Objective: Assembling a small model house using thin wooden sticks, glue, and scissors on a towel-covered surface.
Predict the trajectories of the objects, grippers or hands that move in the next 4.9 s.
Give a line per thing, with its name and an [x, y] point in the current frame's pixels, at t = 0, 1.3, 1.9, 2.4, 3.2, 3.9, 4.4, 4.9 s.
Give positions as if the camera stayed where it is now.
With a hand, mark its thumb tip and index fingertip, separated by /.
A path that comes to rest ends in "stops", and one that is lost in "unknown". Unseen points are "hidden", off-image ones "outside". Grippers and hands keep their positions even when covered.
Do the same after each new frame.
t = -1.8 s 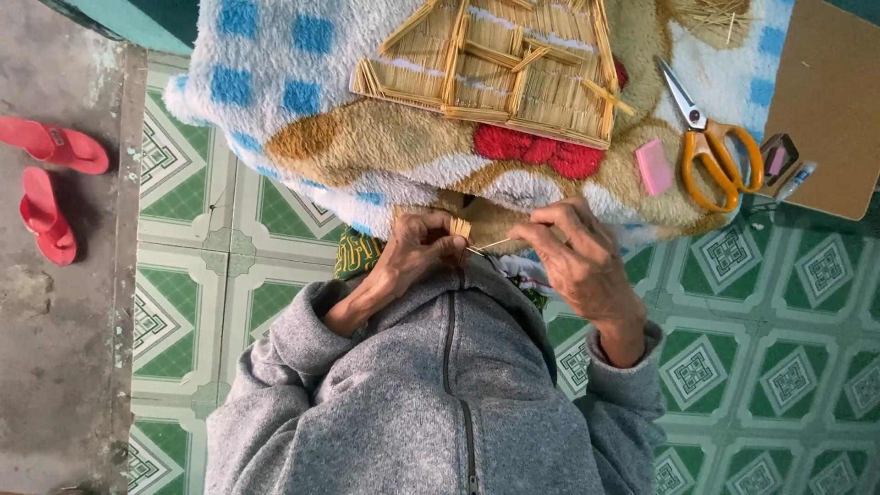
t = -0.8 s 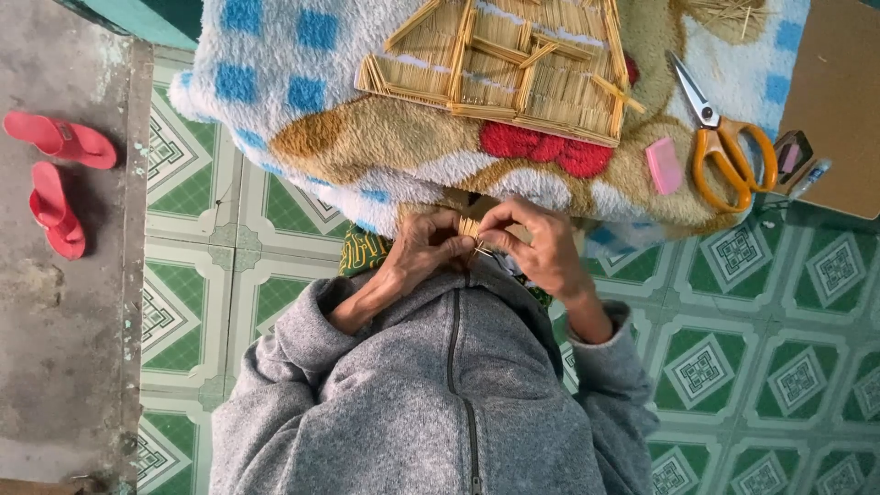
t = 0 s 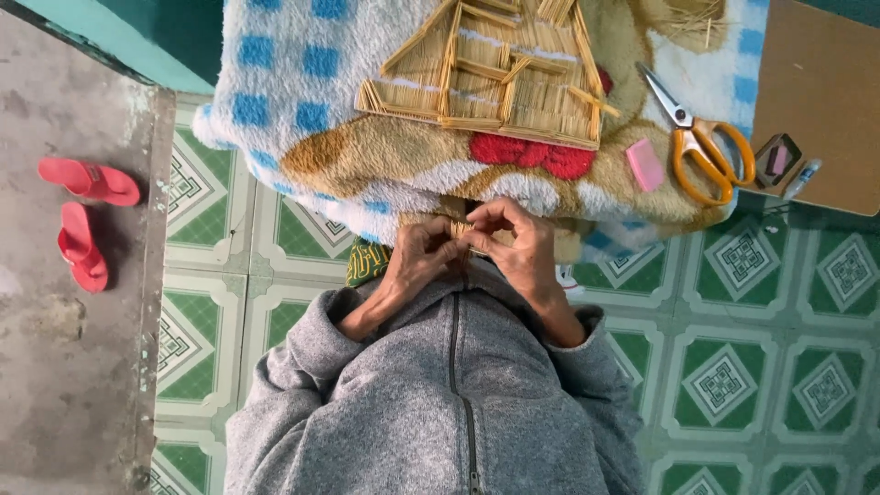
small panel of wooden sticks: [459, 231] [446, 216] [447, 218] [445, 218] [455, 214] [450, 213] [448, 219] [447, 224]
thin wooden stick: hidden hidden hidden hidden hidden hidden [741, 13] [509, 234]
left hand: [470, 241]/[456, 252] [460, 226]/[453, 236] [458, 227]/[450, 233] [458, 228]/[451, 234] [467, 226]/[468, 228] [462, 228]/[463, 226] [459, 232]/[460, 236] [465, 239]/[460, 236]
right hand: [458, 234]/[471, 219] [466, 223]/[467, 215] [464, 227]/[469, 233] [462, 225]/[468, 235] [733, 79]/[720, 94] [692, 12]/[692, 18] [755, 13]/outside [505, 223]/[512, 205]

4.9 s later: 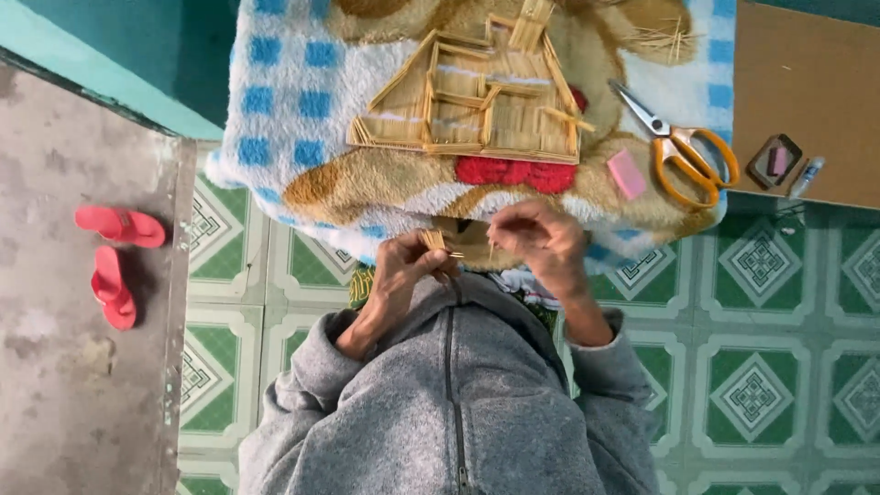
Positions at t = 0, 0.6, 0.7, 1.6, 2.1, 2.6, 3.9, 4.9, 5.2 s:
thin wooden stick: [491, 247] [458, 258] [455, 257] hidden hidden hidden hidden hidden hidden
right hand: [487, 238]/[492, 220] [463, 244]/[464, 233] [458, 247]/[460, 236] [443, 243]/[450, 231] [442, 244]/[446, 230] [441, 239]/[445, 229] [497, 252]/[497, 224] [446, 254]/[445, 219] [442, 254]/[445, 220]

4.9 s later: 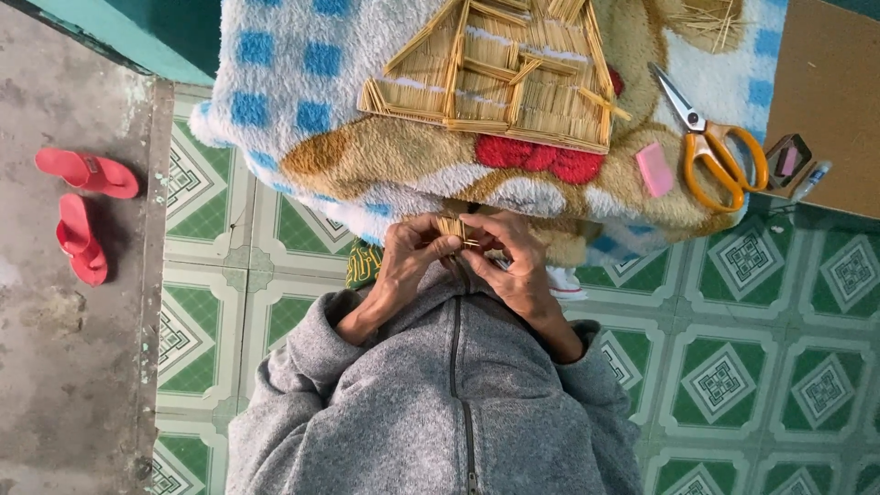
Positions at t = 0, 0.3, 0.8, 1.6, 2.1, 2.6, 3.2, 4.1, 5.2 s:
left hand: [465, 238]/[455, 248] [460, 235]/[452, 245] [459, 230]/[450, 244] [465, 230]/[450, 247] [463, 232]/[452, 247] [455, 230]/[449, 243] [461, 236]/[455, 246] [460, 232]/[459, 238] [456, 230]/[453, 230]
right hand: [463, 248]/[468, 212] [459, 248]/[466, 212] [454, 243]/[461, 205] [459, 232]/[460, 204] [458, 230]/[462, 200] [472, 242]/[480, 226] [468, 227]/[473, 241] [762, 73]/[754, 66] [514, 246]/[520, 242]

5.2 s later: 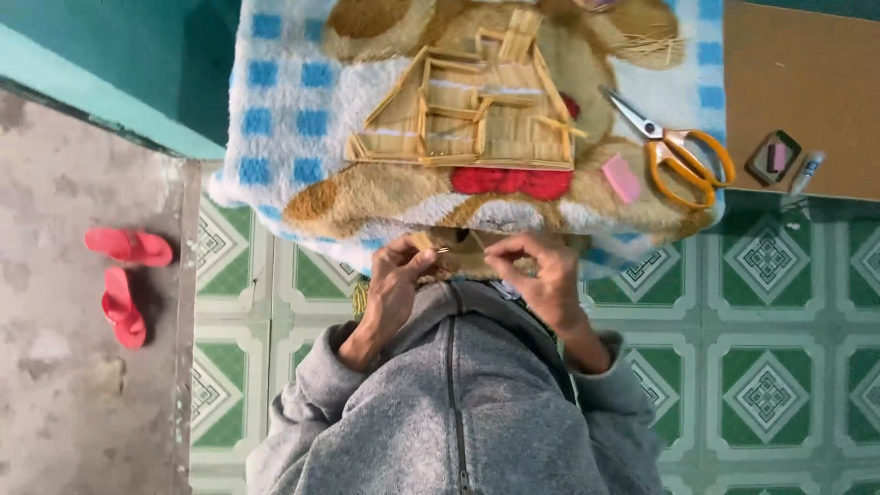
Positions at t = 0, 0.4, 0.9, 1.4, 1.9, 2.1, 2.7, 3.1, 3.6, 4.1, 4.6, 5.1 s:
thin wooden stick: [472, 252] [444, 256] [441, 253] [438, 253] [438, 252] [435, 250] hidden hidden hidden hidden hidden hidden
right hand: [484, 259]/[488, 254] [453, 261]/[457, 256] [446, 258]/[452, 255] [446, 259]/[454, 254] [439, 261]/[446, 255] [437, 259]/[442, 253] [433, 259]/[440, 255] [433, 261]/[440, 257] [440, 248]/[445, 252] stops

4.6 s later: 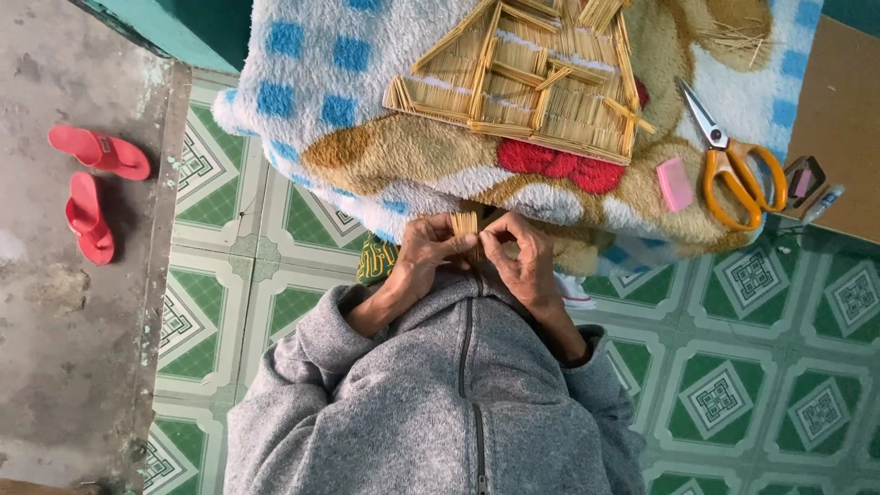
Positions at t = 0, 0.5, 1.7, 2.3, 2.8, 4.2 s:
right hand: [485, 226]/[487, 242] [486, 225]/[490, 243] [674, 140]/[662, 165] [753, 50]/[758, 74] [647, 184]/[648, 192] [618, 188]/[628, 191]

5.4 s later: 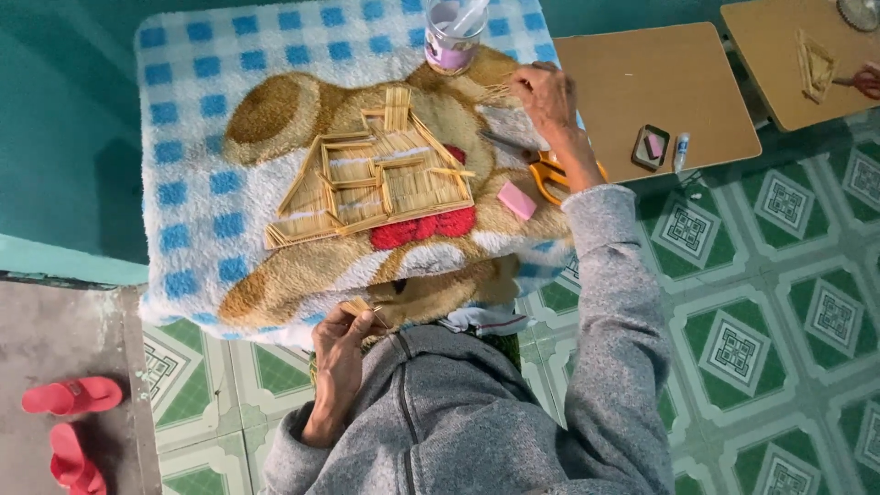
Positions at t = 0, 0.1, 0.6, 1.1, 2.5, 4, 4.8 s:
thin wooden stick: hidden [507, 87] [410, 305] [382, 315] [379, 315] hidden hidden
right hand: [513, 79]/[513, 88] [515, 76]/[515, 86] [407, 297]/[401, 284] [384, 304]/[381, 293] [376, 306]/[380, 296] [372, 306]/[373, 292] [362, 309]/[348, 301]

